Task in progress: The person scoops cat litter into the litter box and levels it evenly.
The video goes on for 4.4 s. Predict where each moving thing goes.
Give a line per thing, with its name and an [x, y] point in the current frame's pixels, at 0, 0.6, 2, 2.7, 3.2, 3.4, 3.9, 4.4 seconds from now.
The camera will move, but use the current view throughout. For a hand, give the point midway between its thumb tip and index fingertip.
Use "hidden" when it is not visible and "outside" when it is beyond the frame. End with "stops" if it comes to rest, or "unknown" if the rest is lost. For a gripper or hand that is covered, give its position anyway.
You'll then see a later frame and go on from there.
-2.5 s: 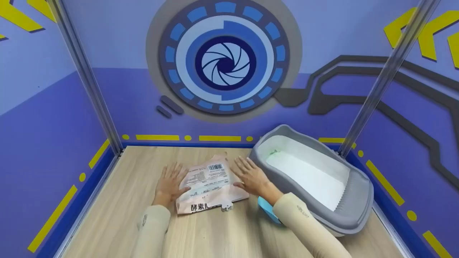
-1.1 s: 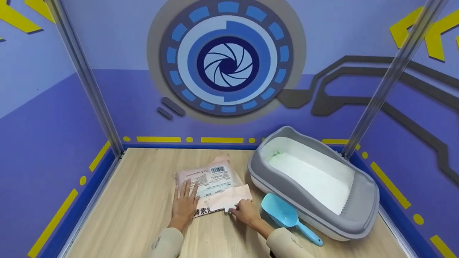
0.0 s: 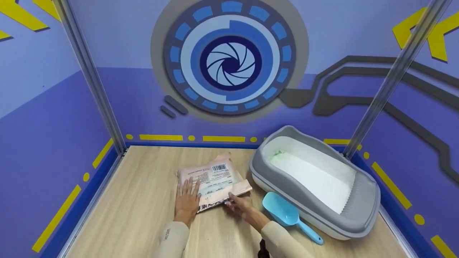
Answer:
white sealing clip: [229, 202] [229, 200] [243, 216] [243, 217] [247, 216] [248, 216] [252, 215] [252, 215]
left hand: [203, 190] [202, 191] [202, 190] [202, 191] [203, 190] [202, 191] [197, 199] [197, 199]
right hand: [232, 198] [230, 200] [246, 217] [247, 224] [253, 225] [254, 225] [249, 209] [240, 174]

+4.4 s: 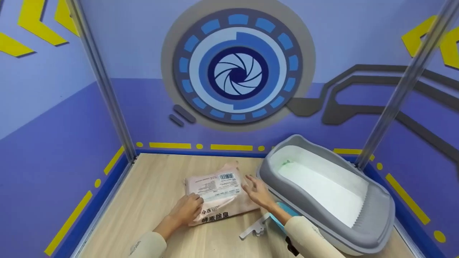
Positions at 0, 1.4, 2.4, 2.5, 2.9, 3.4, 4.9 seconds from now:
pink cat litter bag: [219, 193] [219, 205] [218, 204] [219, 203] [224, 200] [222, 195] [228, 195]
left hand: [203, 207] [209, 230] [206, 223] [207, 220] [204, 198] [203, 186] [203, 183]
right hand: [246, 183] [256, 222] [246, 234] [244, 234] [231, 224] [226, 205] [242, 225]

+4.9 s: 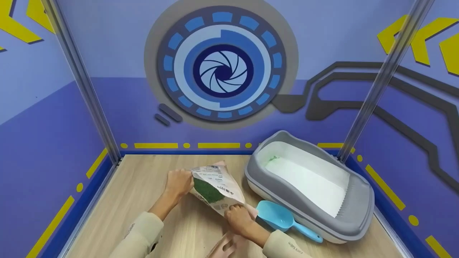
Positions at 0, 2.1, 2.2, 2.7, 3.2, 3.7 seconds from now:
blue plastic scoop: [279, 216] hidden [275, 217] [272, 211] [269, 195] [242, 199]
left hand: [191, 182] [195, 193] [195, 193] [194, 192] [198, 189] [200, 183]

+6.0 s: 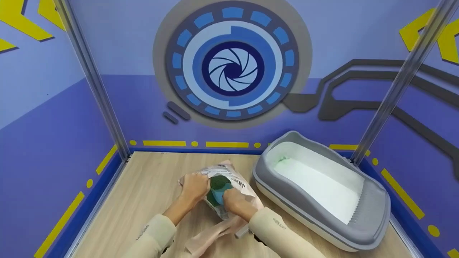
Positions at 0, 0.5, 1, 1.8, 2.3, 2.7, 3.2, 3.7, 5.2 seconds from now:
blue plastic scoop: hidden hidden [225, 201] [228, 211] [250, 194] [270, 178] [307, 162] [318, 178] hidden
left hand: [208, 185] [207, 193] [203, 203] [199, 205] [199, 205] [201, 206] [201, 207] [201, 208] [202, 211]

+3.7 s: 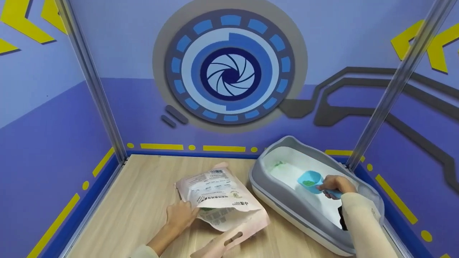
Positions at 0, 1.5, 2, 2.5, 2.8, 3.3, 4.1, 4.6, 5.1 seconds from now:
blue plastic scoop: [313, 182] hidden [318, 170] [286, 181] [270, 197] [249, 218] [232, 202] [222, 191] [222, 188]
left hand: [196, 211] [197, 214] [199, 215] [199, 210] [200, 204] [204, 198] [203, 186] [204, 186] [201, 191]

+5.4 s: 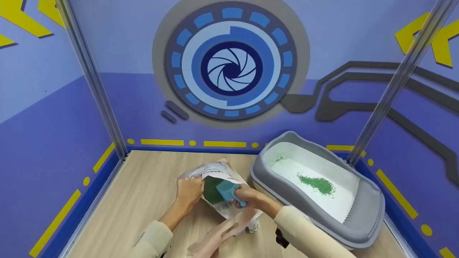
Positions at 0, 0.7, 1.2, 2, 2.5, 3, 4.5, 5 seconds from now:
blue plastic scoop: [229, 191] [221, 193] [219, 190] [223, 193] [230, 200] [255, 194] [316, 182] [322, 184]
right hand: [235, 196] [228, 199] [227, 200] [235, 208] [249, 213] [282, 199] [321, 187] [331, 189]

